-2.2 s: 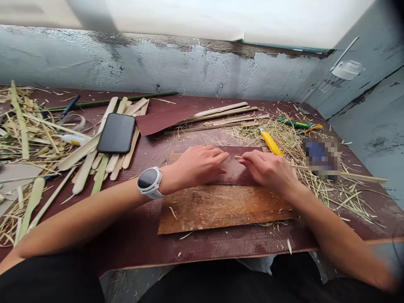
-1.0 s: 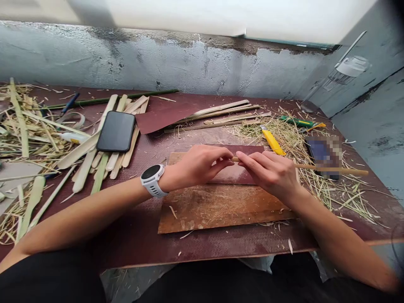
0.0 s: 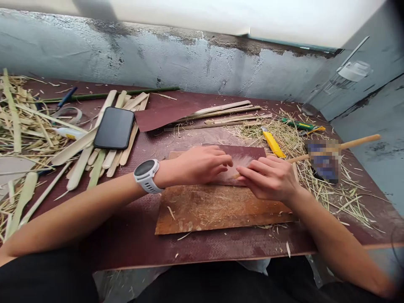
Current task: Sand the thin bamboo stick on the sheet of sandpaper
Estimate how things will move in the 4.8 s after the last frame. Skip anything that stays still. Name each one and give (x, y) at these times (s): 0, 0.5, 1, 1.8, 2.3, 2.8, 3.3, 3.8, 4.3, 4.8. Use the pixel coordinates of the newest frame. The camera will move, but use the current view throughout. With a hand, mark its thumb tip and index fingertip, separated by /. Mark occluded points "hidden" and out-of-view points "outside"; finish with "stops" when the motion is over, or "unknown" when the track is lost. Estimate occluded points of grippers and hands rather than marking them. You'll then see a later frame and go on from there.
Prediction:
thin bamboo stick: (303, 157) (316, 169) (319, 168) (324, 181) (328, 184) (331, 167) (314, 182) (318, 188) (340, 202) (337, 205)
small worn sandpaper sheet: (234, 165) (232, 167) (231, 169) (230, 170) (231, 171) (230, 170) (230, 168) (231, 172) (233, 163) (210, 163)
left hand: (226, 169)/(229, 167) (227, 182)/(227, 157) (227, 183)/(228, 157) (228, 184)/(228, 159) (228, 184)/(227, 159) (229, 184)/(228, 158) (228, 183)/(227, 158) (227, 184)/(229, 159) (232, 190)/(232, 168) (234, 186)/(223, 168)
right hand: (239, 178)/(238, 170) (253, 166)/(238, 158) (249, 165)/(240, 160) (245, 169)/(242, 169) (246, 169)/(245, 170) (245, 163)/(239, 163) (247, 165)/(235, 159) (246, 169)/(233, 164) (261, 178)/(250, 173) (258, 177)/(248, 172)

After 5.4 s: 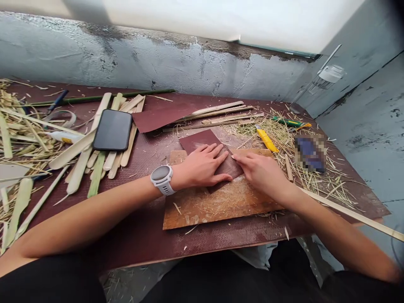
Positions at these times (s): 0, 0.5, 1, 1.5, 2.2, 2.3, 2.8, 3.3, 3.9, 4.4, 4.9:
thin bamboo stick: (311, 194) (306, 190) (316, 198) (320, 203) (317, 196) (315, 197) (311, 194) (323, 204) (314, 199) (311, 194) (315, 206)
right hand: (242, 164)/(233, 158) (240, 162)/(231, 155) (245, 166)/(236, 160) (250, 172)/(241, 165) (242, 162)/(235, 158) (243, 163)/(236, 158) (240, 160)/(233, 157) (246, 167)/(238, 161) (241, 164)/(233, 157) (242, 166)/(235, 162) (248, 175)/(238, 165)

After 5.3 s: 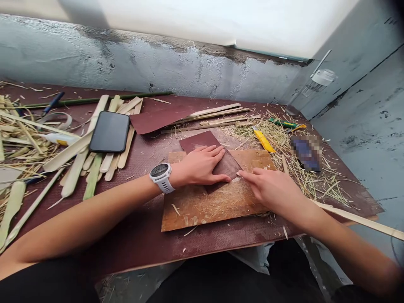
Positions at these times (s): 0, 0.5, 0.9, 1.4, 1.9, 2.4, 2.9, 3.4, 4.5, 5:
thin bamboo stick: (321, 205) (318, 204) (312, 198) (308, 192) (301, 187) (301, 184) (314, 201) (321, 208) (315, 205) (315, 197)
right hand: (251, 182)/(239, 173) (247, 176)/(236, 168) (243, 169)/(235, 163) (239, 166)/(231, 160) (234, 157)/(229, 155) (234, 156)/(228, 153) (246, 172)/(238, 165) (254, 179)/(243, 169) (248, 176)/(239, 166) (247, 172)/(238, 166)

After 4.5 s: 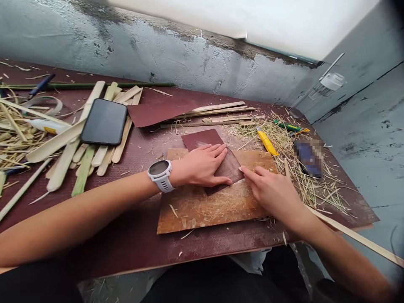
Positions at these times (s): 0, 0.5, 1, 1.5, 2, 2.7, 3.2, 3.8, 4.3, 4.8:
thin bamboo stick: (319, 215) (320, 207) (303, 192) (311, 203) (308, 199) (309, 188) (314, 173) (310, 164) (317, 174) (307, 173)
right hand: (251, 179)/(241, 168) (250, 175)/(240, 167) (237, 157)/(231, 153) (246, 171)/(238, 161) (244, 175)/(234, 166) (247, 174)/(234, 167) (253, 172)/(239, 172) (255, 174)/(239, 175) (249, 178)/(233, 176) (244, 179)/(228, 177)

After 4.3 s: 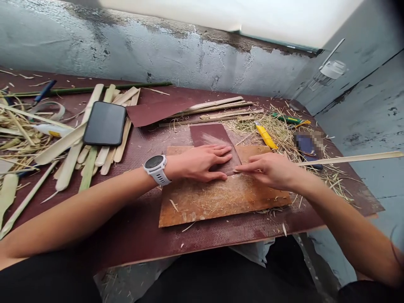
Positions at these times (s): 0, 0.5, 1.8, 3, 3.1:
thin bamboo stick: (314, 162) (304, 162) (321, 164) (301, 154) (292, 153)
right hand: (247, 170)/(232, 170) (242, 172)/(227, 171) (248, 171)/(234, 170) (243, 169)/(227, 170) (238, 169)/(223, 171)

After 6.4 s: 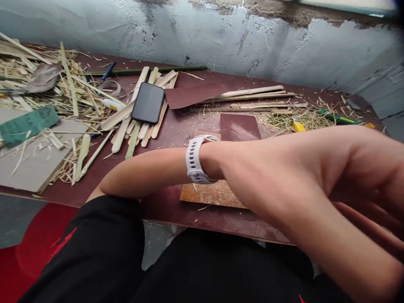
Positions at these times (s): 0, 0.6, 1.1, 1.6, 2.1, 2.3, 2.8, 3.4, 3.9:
thin bamboo stick: hidden hidden (330, 168) (333, 166) (336, 165) (337, 161) (341, 163) (327, 165) (321, 157)
small worn sandpaper sheet: (241, 132) (241, 132) (241, 132) (241, 132) (241, 132) (241, 132) (242, 142) (248, 147) (246, 146)

